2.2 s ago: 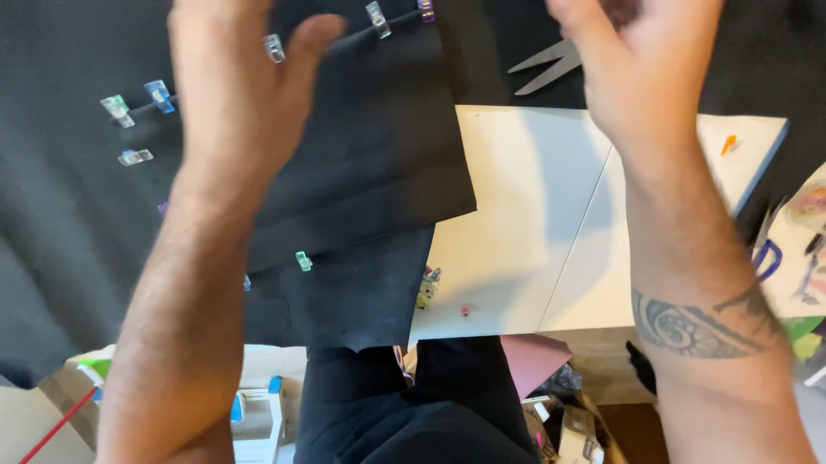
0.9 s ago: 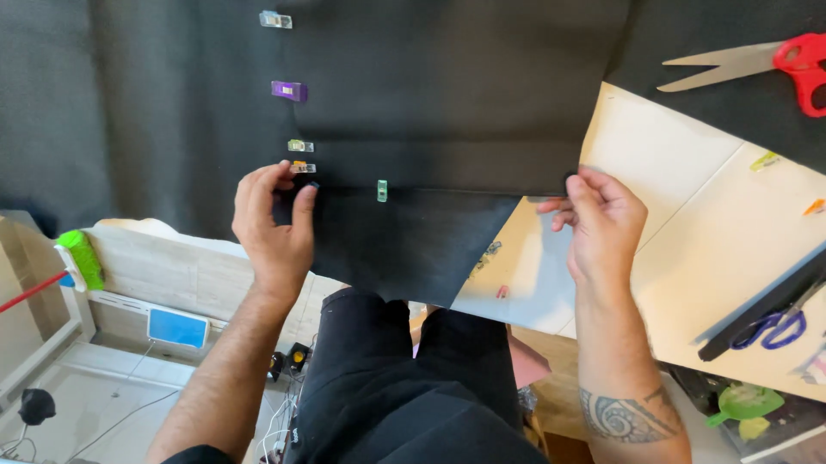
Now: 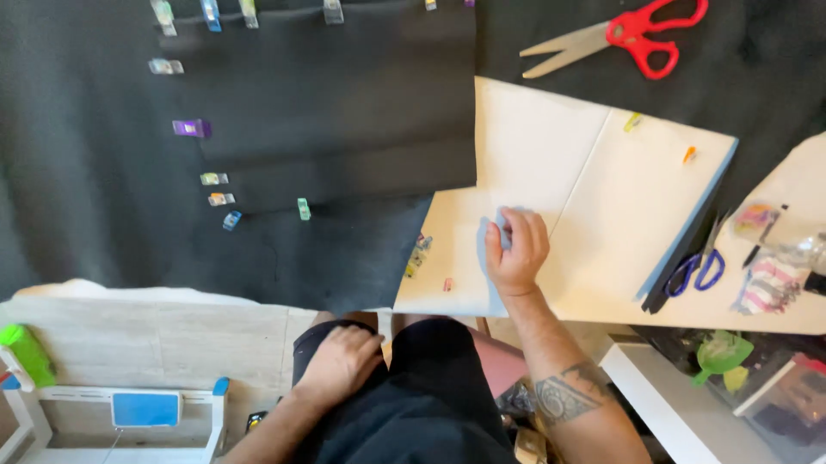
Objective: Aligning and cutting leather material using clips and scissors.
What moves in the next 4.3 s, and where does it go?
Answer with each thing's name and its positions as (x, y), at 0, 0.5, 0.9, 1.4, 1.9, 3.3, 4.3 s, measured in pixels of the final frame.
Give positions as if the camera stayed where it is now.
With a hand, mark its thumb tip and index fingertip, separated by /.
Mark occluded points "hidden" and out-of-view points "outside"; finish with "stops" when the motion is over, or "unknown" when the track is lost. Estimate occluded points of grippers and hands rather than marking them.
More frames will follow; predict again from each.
left hand: (379, 354)/(378, 341) (329, 321)/(329, 308) (293, 322)/(307, 308) (277, 314)/(270, 304) (270, 305)/(265, 297) (282, 311)/(279, 302) (470, 178)/(498, 162)
right hand: (494, 223)/(501, 212) (503, 246)/(518, 232) (494, 246)/(516, 234) (481, 239)/(510, 229) (486, 234)/(513, 224) (493, 232)/(517, 225) (452, 298)/(472, 285)

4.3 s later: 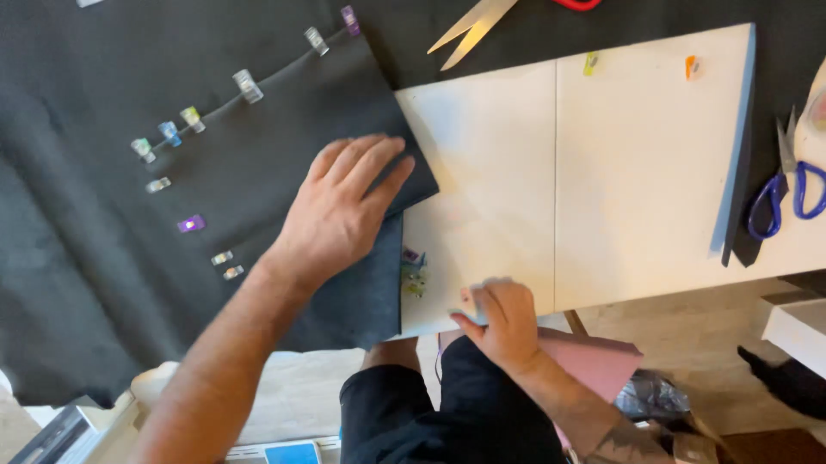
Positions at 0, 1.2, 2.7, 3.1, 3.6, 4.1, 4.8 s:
black leather panel with clipped edges: (294, 157) (293, 122) (282, 139) (275, 128) (266, 158) (288, 162) (388, 248)
small pink sewing clip: (466, 298) (472, 184) (430, 187) (426, 178) (420, 180) (439, 180) (700, 303)
left hand: (389, 194)/(411, 169) (404, 131)/(404, 145) (427, 166)/(414, 176) (202, 134)/(203, 120) (220, 273)/(195, 259) (240, 266)/(221, 273) (189, 323)/(162, 282)
right hand: (455, 311)/(475, 292) (481, 180)/(467, 178) (435, 185)/(462, 178) (456, 173)/(460, 168) (421, 159)/(421, 139) (438, 151)/(436, 149) (660, 268)/(631, 233)

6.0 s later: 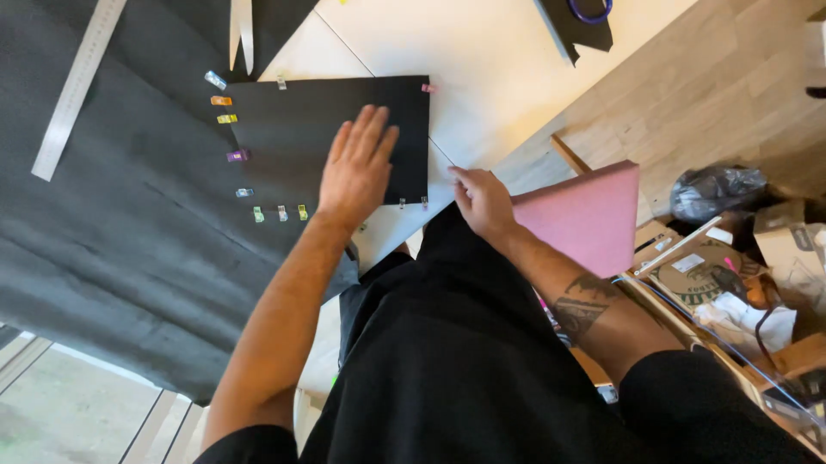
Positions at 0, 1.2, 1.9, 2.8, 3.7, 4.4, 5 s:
black leather panel with clipped edges: (316, 144) (311, 148) (46, 253) (194, 240) (232, 261) (241, 293) (241, 293)
small pink sewing clip: (429, 88) (420, 84) hidden (154, 296) hidden (318, 322) (318, 322)
blue-handled scissors: (590, 9) (590, 9) (590, 9) outside (464, 194) (340, 375) (331, 393)
left hand: (383, 165)/(389, 126) (382, 194)/(387, 176) (55, 352)/(52, 359) (206, 293)/(180, 293) (256, 300)/(257, 300) (356, 358)/(359, 353) (333, 399)/(331, 392)
right hand: (450, 187)/(442, 172) (470, 116)/(462, 106) (461, 147)/(456, 141) (569, 9)/outside (480, 192)/(469, 197) (359, 397)/(335, 376) (351, 412)/(343, 380)

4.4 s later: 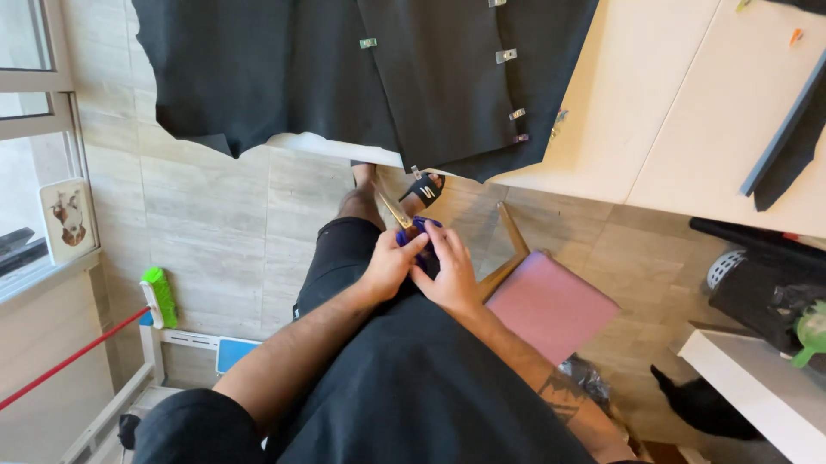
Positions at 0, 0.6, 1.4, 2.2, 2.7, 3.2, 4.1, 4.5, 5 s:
black leather panel with clipped edges: (439, 64) (439, 64) (436, 68) (446, 87) (440, 91) (438, 98) (441, 92) (437, 92) (434, 91)
blue-handled scissors: (408, 228) (381, 230) (453, 225) (442, 164) (445, 158) (454, 161) (513, 170) (516, 149) (491, 130)
left hand: (422, 231)/(421, 231) (400, 239)/(379, 235) (422, 164)/(420, 177) (415, 155)/(416, 167) (410, 157)/(412, 169) (403, 161)/(404, 174) (472, 149)/(489, 135) (484, 158)/(500, 132) (470, 170)/(460, 129)
right hand: (409, 263)/(424, 222) (379, 271)/(388, 239) (435, 259)/(448, 222) (423, 180)/(442, 167) (424, 171)/(446, 165) (431, 172)/(455, 168) (503, 188)/(520, 177) (501, 164)/(518, 157) (484, 148)/(500, 135)

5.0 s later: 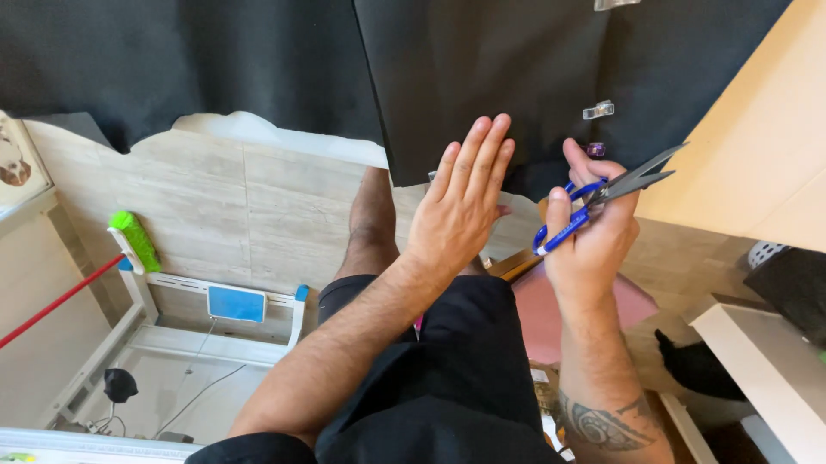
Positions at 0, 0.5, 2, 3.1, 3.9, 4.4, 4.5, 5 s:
black leather panel with clipped edges: (478, 71) (482, 65) outside outside outside outside outside outside
blue-handled scissors: (595, 198) (572, 193) (574, 31) (563, 28) (560, 29) (561, 29) (557, 24) (557, 23)
left hand: (519, 200)/(513, 137) (474, 202)/(431, 136) outside (464, 61)/outside outside outside outside (426, 122)/(377, 13)
right hand: (556, 185)/(590, 167) (544, 187)/(572, 165) (530, 30)/outside (515, 19)/outside stops

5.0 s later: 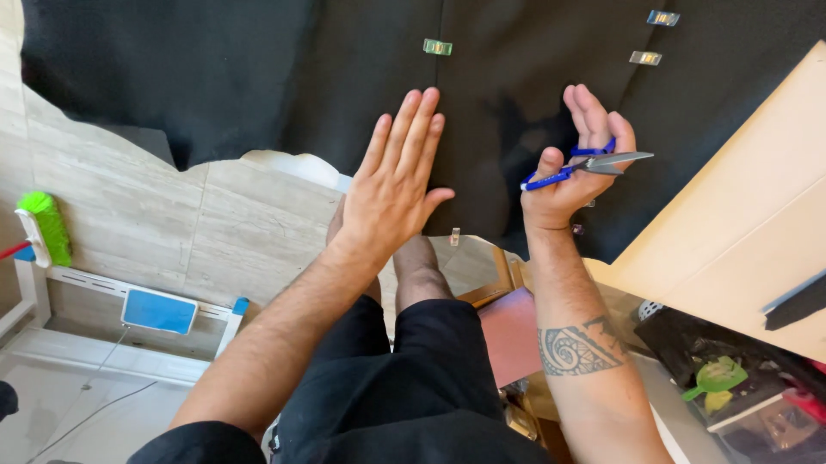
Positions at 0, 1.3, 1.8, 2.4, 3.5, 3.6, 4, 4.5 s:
black leather panel with clipped edges: (532, 77) (514, 161) (503, 182) (503, 209) (500, 215) (500, 214) (500, 211) (503, 204)
small pink sewing clip: (456, 236) (451, 239) (459, 258) stops
blue-handled scissors: (582, 165) (571, 247) (448, 326) (435, 303) (432, 291) stops
left hand: (456, 194)/(443, 113) (425, 229)/(424, 247) (429, 250)/(430, 266) (431, 253)/(425, 256) (424, 254)/(423, 254) stops
right hand: (555, 156)/(606, 119) (533, 249)/(566, 201) (429, 327)/(434, 307) (420, 307)/(422, 288) (416, 288)/(422, 292) stops

